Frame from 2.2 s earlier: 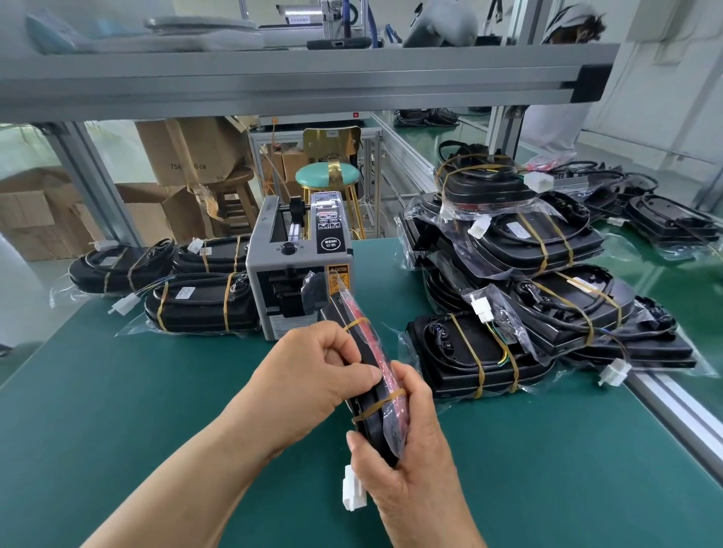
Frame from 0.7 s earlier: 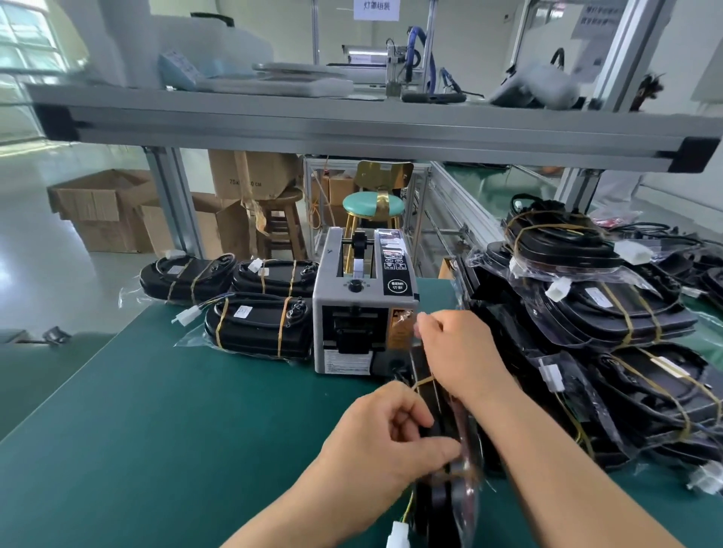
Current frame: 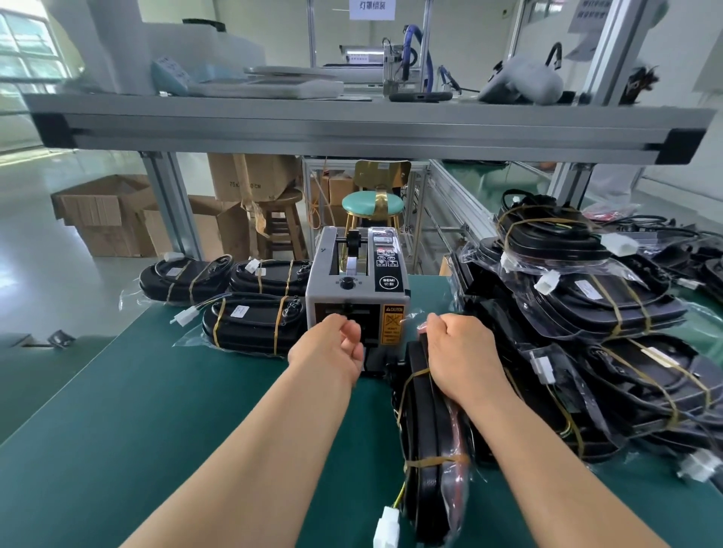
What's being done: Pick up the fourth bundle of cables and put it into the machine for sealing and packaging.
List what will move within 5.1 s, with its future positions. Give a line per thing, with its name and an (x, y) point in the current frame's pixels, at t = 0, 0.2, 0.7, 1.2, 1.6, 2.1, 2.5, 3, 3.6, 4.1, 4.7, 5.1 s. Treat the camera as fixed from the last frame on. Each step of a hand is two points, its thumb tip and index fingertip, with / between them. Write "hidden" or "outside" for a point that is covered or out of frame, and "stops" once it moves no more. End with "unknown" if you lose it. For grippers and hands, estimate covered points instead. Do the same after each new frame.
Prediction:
bagged black cable bundle with rubber bands: (432, 441) (432, 447) (441, 444) (438, 447) (439, 445) (439, 450) (427, 543) hidden (20, 394) (83, 298) (130, 306) (149, 316)
left hand: (349, 319)/(346, 320) (344, 319)/(342, 320) (416, 344)/(410, 351) (418, 342)/(411, 348) (420, 342)/(409, 350) (431, 333)/(425, 352) (406, 358)/(405, 364) (209, 498)/(247, 374) (46, 347)/(62, 359) (72, 286)/(68, 308) (134, 300)/(127, 320) (116, 301)/(84, 310)
right hand: (437, 310)/(434, 351) (429, 318)/(441, 358) (433, 316)/(426, 349) (432, 318)/(434, 359) (432, 316)/(429, 356) (442, 318)/(434, 343) (380, 406)/(402, 400) outside/(342, 448) (175, 362)/(210, 358) (109, 326)/(152, 293) (140, 351)/(172, 309) (146, 366)/(181, 312)

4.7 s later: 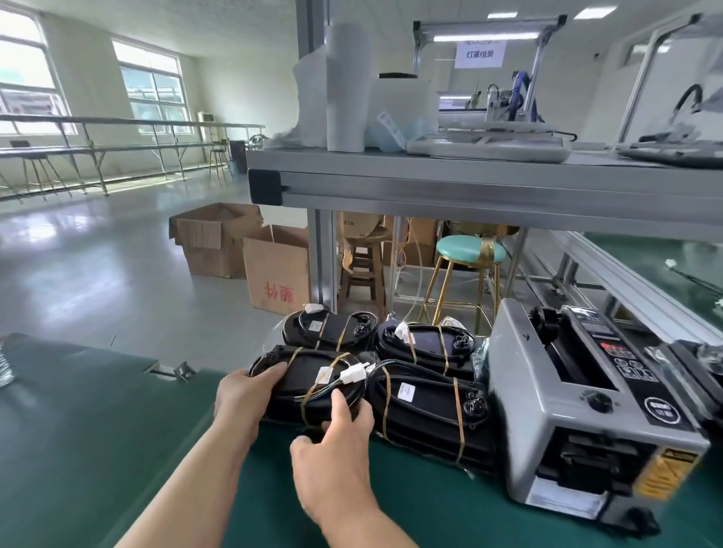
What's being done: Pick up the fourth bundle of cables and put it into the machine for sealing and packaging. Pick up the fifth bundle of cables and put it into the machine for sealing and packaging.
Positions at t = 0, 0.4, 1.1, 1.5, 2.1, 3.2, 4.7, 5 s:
bagged black cable bundle with rubber bands: (311, 386) (310, 386) (330, 411) stops
left hand: (285, 360)/(275, 382) (274, 363)/(238, 367) outside outside outside outside (596, 462)/(596, 465) (719, 501)/outside
right hand: (308, 438)/(334, 383) (321, 465)/(349, 392) outside outside outside outside outside unknown

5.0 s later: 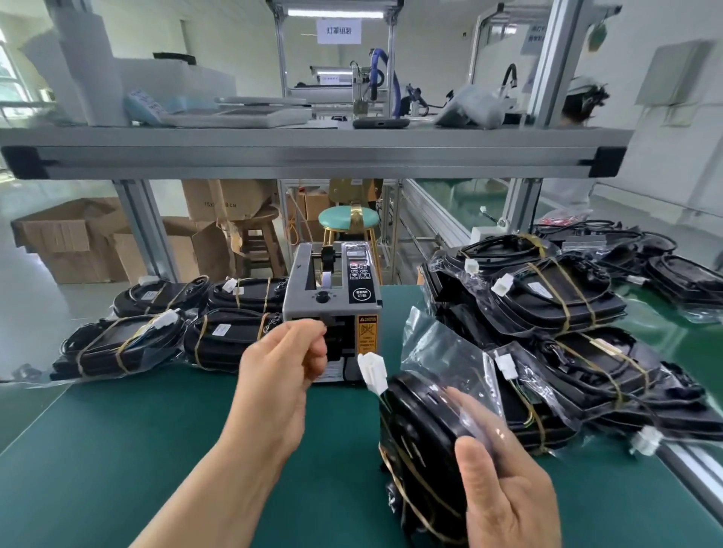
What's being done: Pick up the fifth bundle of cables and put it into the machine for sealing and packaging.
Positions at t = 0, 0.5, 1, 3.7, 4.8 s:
bagged black cable bundle with rubber bands: (432, 458) (435, 472) (434, 473) (420, 435) (423, 449)
left hand: (324, 324)/(323, 337) (438, 389)/(404, 409) (431, 408)/(405, 416) (324, 371)/(329, 361) (382, 354)/(373, 372)
right hand: (469, 450)/(454, 381) (450, 472)/(433, 389) (441, 474)/(426, 398) (411, 472)/(448, 408) (417, 490)/(438, 425)

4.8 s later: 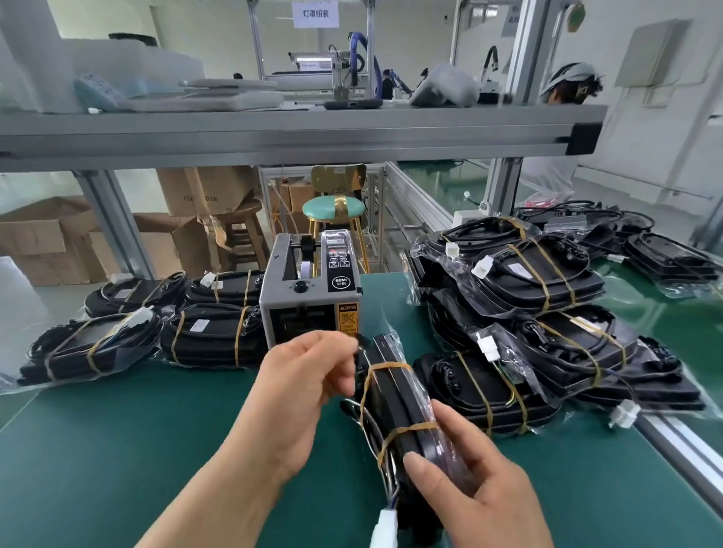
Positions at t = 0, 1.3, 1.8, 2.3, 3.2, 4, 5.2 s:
bagged black cable bundle with rubber bands: (401, 435) (393, 441) (382, 453) (390, 447) (383, 445) stops
left hand: (359, 341)/(350, 361) (401, 442)/(386, 451) (379, 434)/(382, 455) (396, 442)/(396, 454) (389, 441)/(378, 445) (394, 438)/(378, 442) (290, 344)/(299, 345)
right hand: (398, 477)/(418, 410) (393, 473)/(414, 439) (400, 473)/(405, 446) (409, 466)/(427, 450) (401, 463)/(436, 480) (394, 466)/(429, 481) (345, 354)/(359, 356)

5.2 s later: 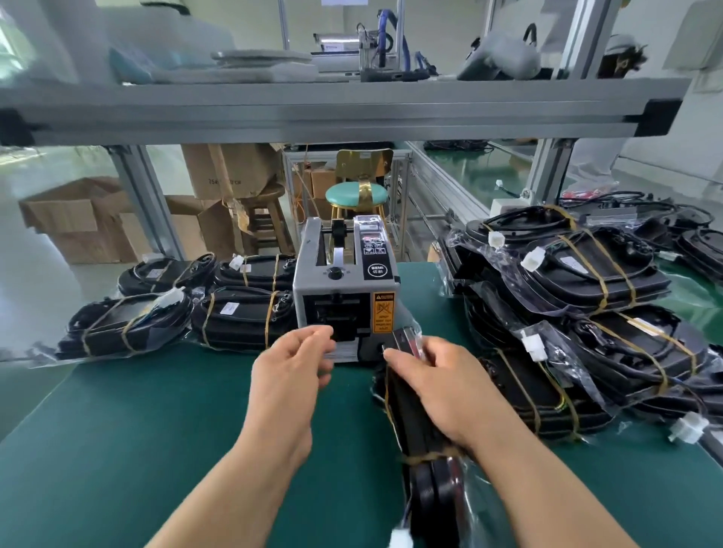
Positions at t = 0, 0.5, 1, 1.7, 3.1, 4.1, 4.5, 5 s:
bagged black cable bundle with rubber bands: (425, 441) (431, 437) (434, 445) (433, 442) (431, 439) (440, 443) (445, 417) (470, 420)
left hand: (326, 333)/(335, 335) (341, 310)/(341, 315) (382, 315)/(379, 331) (414, 328)/(409, 337) (409, 331)/(409, 340) (413, 343)/(418, 333) (455, 390)/(447, 316) (397, 335)/(394, 335)
right hand: (385, 347)/(396, 348) (400, 345)/(402, 361) (388, 368)/(432, 354) (385, 368)/(424, 356) (382, 369)/(421, 354) (377, 388)/(408, 361) (413, 413)/(418, 359) (465, 382)/(471, 335)

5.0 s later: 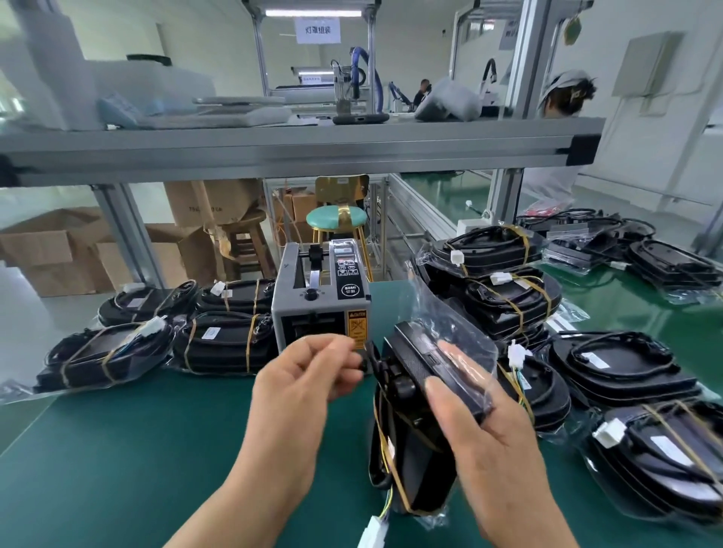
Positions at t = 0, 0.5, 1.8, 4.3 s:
bagged black cable bundle with rubber bands: (425, 416) (423, 411) (418, 420) (374, 434)
left hand: (362, 346)/(360, 347) (319, 330)/(319, 339) (419, 374)/(414, 387) (412, 504)/(401, 394)
right hand: (418, 383)/(425, 343) (425, 411)/(426, 356) (461, 400)/(417, 363) (382, 453)/(404, 390)

